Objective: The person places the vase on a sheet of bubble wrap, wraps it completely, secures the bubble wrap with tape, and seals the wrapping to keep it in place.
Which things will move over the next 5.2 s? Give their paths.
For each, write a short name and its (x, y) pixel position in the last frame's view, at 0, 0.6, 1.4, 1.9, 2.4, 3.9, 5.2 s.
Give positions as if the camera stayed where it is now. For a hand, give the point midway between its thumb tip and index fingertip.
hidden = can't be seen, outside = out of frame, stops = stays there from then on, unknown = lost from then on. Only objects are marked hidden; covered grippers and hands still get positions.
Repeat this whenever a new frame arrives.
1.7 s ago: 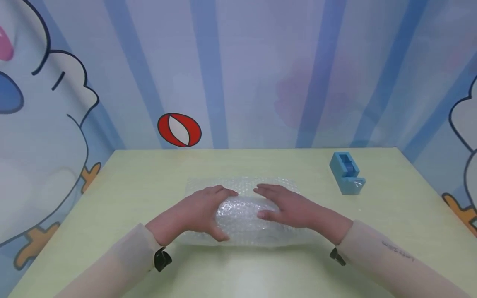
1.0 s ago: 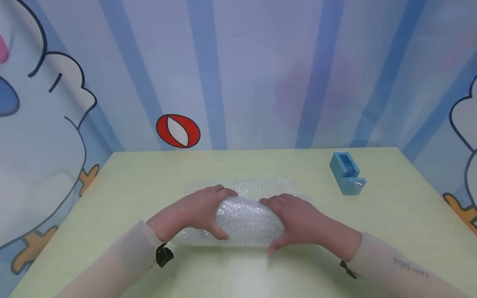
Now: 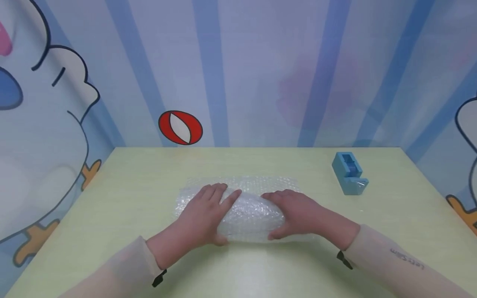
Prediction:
bubble-wrapped vase: (247, 216) (246, 217) (252, 212) (253, 209) (253, 208) (252, 203) (253, 198)
left hand: (235, 211) (233, 215) (239, 204) (242, 197) (242, 195) (244, 184) (247, 184)
right hand: (263, 211) (262, 213) (264, 206) (262, 202) (264, 201) (267, 201) (265, 194)

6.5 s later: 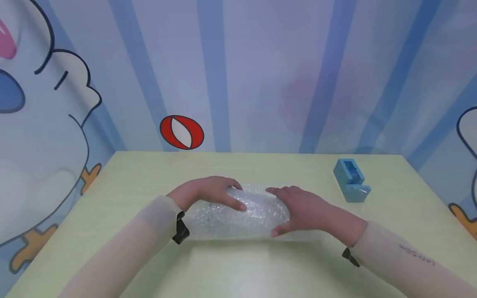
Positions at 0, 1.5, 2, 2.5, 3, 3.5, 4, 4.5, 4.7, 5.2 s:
right hand: (267, 210) (265, 201) (264, 200) (266, 196) (269, 190) (263, 203) (265, 209) (265, 210) (265, 206) (265, 202)

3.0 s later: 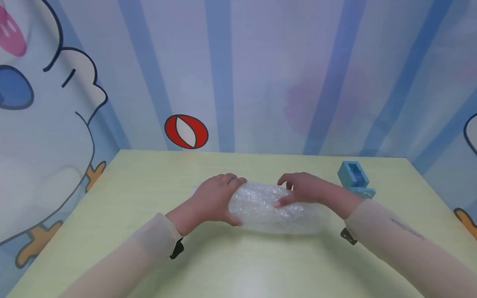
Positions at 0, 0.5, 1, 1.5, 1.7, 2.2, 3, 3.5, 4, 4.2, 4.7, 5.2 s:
bubble-wrapped vase: (259, 208) (258, 206) (258, 206) (258, 212) (256, 210) (254, 206) (255, 202) (253, 199) (253, 198) (252, 198) (255, 200) (259, 204)
left hand: (243, 198) (243, 198) (244, 199) (244, 202) (244, 199) (246, 191) (247, 184) (245, 197) (241, 196) stops
right hand: (273, 191) (267, 204) (269, 209) (269, 211) (269, 207) (268, 203) (268, 198) (268, 196) stops

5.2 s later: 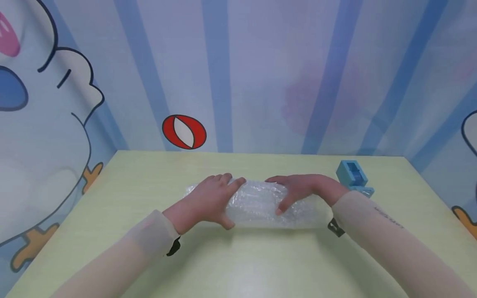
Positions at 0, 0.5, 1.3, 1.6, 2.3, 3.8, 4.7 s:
bubble-wrapped vase: (258, 204) (258, 203) (255, 203) (255, 203) (256, 202) (256, 197) (255, 194)
left hand: (239, 199) (239, 197) (240, 195) (241, 195) (241, 193) (243, 186) (240, 183)
right hand: (267, 193) (276, 191) (274, 193) (271, 199) (270, 203) (271, 195) (270, 192)

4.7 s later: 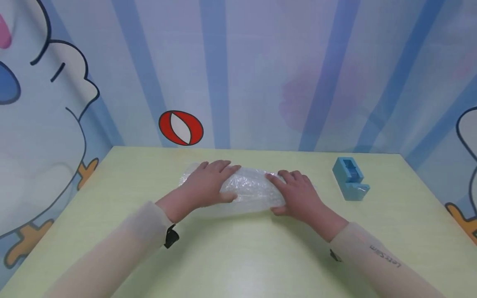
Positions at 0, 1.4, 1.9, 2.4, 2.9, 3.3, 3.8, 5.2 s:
right hand: (267, 189) (266, 185) (266, 184) (266, 182) (267, 183) (268, 187) (268, 188) (258, 199)

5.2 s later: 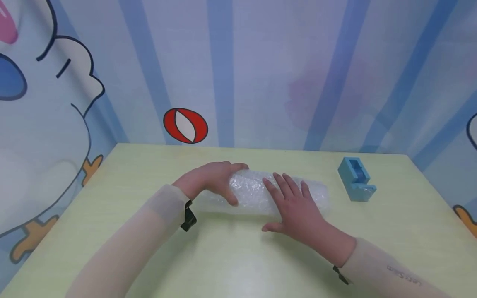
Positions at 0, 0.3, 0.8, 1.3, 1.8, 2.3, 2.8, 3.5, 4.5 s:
right hand: (263, 199) (263, 196) (265, 191) (262, 186) (271, 181) (273, 186) (273, 185) (277, 187) (278, 189)

